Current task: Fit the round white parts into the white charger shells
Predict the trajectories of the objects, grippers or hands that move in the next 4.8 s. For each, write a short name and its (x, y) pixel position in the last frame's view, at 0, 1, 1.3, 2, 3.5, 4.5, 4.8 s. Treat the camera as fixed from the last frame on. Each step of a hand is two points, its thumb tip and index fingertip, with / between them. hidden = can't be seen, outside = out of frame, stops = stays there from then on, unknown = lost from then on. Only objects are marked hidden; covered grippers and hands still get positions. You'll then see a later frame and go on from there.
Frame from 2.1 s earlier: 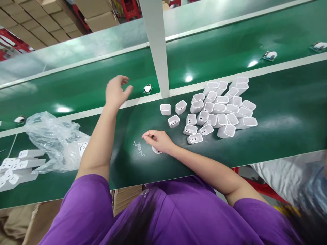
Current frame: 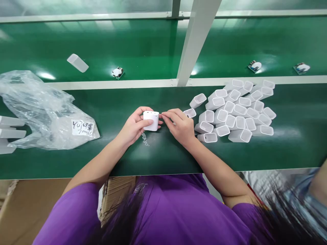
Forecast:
white charger shell: (151, 120) (159, 120) (161, 120) (156, 117) (152, 127) (152, 127) (155, 122)
round white part: hidden (172, 133) (173, 132) hidden (169, 141) (168, 143) (183, 124)
left hand: (155, 121)/(151, 112) (164, 126)/(160, 110) (164, 128)/(160, 108) (160, 123)/(154, 107) (157, 121)/(157, 120) (158, 123)/(157, 121) (155, 112)/(158, 115)
right hand: (165, 115)/(161, 115) (169, 117)/(165, 115) (171, 117)/(166, 115) (165, 122)/(158, 114) (158, 124)/(153, 120) (158, 125)/(155, 125) (180, 100)/(172, 107)

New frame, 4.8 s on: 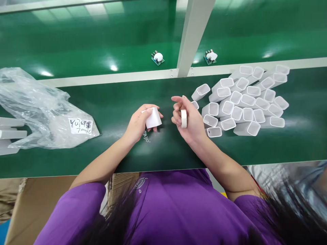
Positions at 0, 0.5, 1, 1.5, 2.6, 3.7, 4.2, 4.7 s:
white charger shell: (153, 118) (150, 125) (148, 126) (150, 128) hidden (84, 61) stops
white charger shell: (195, 105) (195, 105) (195, 105) (195, 105) (195, 105) (195, 105) (195, 105) (155, 111)
round white part: (184, 118) (174, 115) (169, 120) (165, 125) (161, 129) hidden hidden (183, 131)
left hand: (153, 107)/(157, 109) (157, 120)/(155, 113) (158, 122)/(154, 115) (159, 128)/(156, 122) unknown
right hand: (179, 92)/(171, 100) (168, 108)/(171, 108) (166, 113)/(161, 111) (164, 119)/(157, 120) (155, 129)/(149, 127) (145, 128)/(144, 131) (151, 133)/(152, 134) (171, 118)/(171, 118)

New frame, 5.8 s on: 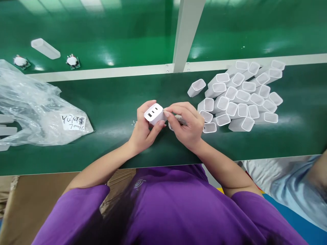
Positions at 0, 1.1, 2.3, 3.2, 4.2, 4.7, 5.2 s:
white charger shell: (155, 115) (155, 116) (157, 125) (122, 43) (42, 50) stops
white charger shell: (197, 88) (197, 88) (197, 88) (197, 88) (178, 80) (139, 98) (136, 99)
round white part: (176, 122) (182, 113) (168, 122) (165, 125) hidden hidden (163, 131)
left hand: (163, 123)/(156, 102) (160, 117)/(158, 103) (163, 128)/(160, 118) (135, 51)/(120, 30) (180, 92)/(182, 74) (146, 108)/(141, 90) (129, 86)/(146, 97)
right hand: (170, 112)/(163, 112) (185, 85)/(172, 103) (170, 116)/(163, 113) (153, 115)/(156, 121) (144, 134)/(141, 132) (144, 133)/(144, 134) (151, 121)/(151, 122)

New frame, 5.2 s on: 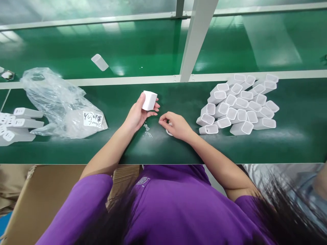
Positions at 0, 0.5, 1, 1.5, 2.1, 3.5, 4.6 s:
white charger shell: (149, 101) (156, 107) (154, 107) (158, 109) (164, 108) stops
round white part: (170, 131) (177, 121) (179, 119) (177, 122) (181, 119) (179, 120) (176, 121)
left hand: (146, 90)/(157, 101) (152, 95)/(162, 107) (148, 94)/(161, 107) (166, 113)/(158, 103) (170, 116)/(159, 107) (172, 119)/(158, 109) (170, 120)/(158, 107)
right hand: (159, 121)/(159, 123) (169, 110)/(168, 112) (169, 110)/(168, 111) (167, 111)/(167, 114) (174, 107)/(170, 108) (174, 108)/(170, 108) (173, 110)/(168, 107)

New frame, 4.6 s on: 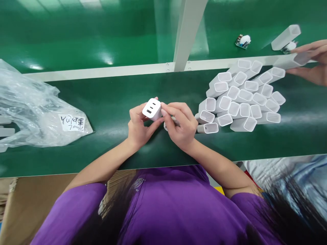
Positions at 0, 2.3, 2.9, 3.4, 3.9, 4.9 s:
white charger shell: (153, 110) (116, 39) (70, 44) stops
white charger shell: (206, 116) (206, 116) (206, 116) (206, 116) (200, 100) (159, 112)
round white part: (170, 123) (161, 131) hidden hidden hidden (178, 126)
left hand: (164, 121)/(148, 106) (132, 44)/(107, 25) (195, 117)/(213, 114) (199, 122)/(216, 113) (198, 113)/(196, 91) (154, 117)/(162, 107)
right hand: (165, 111)/(159, 107) (151, 124)/(146, 124) (150, 132)/(146, 133) (145, 136)/(143, 136) (146, 135)/(146, 135) (170, 105)/(169, 108)

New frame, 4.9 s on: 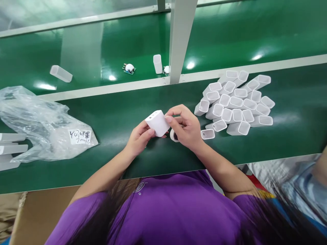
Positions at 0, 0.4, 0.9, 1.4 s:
left hand: (153, 128)/(160, 117) (160, 136)/(160, 117) (164, 135)/(161, 117) (162, 134)/(157, 113)
right hand: (166, 118)/(166, 120) (168, 117)/(165, 120) (169, 119)/(165, 120) (166, 124)/(159, 123)

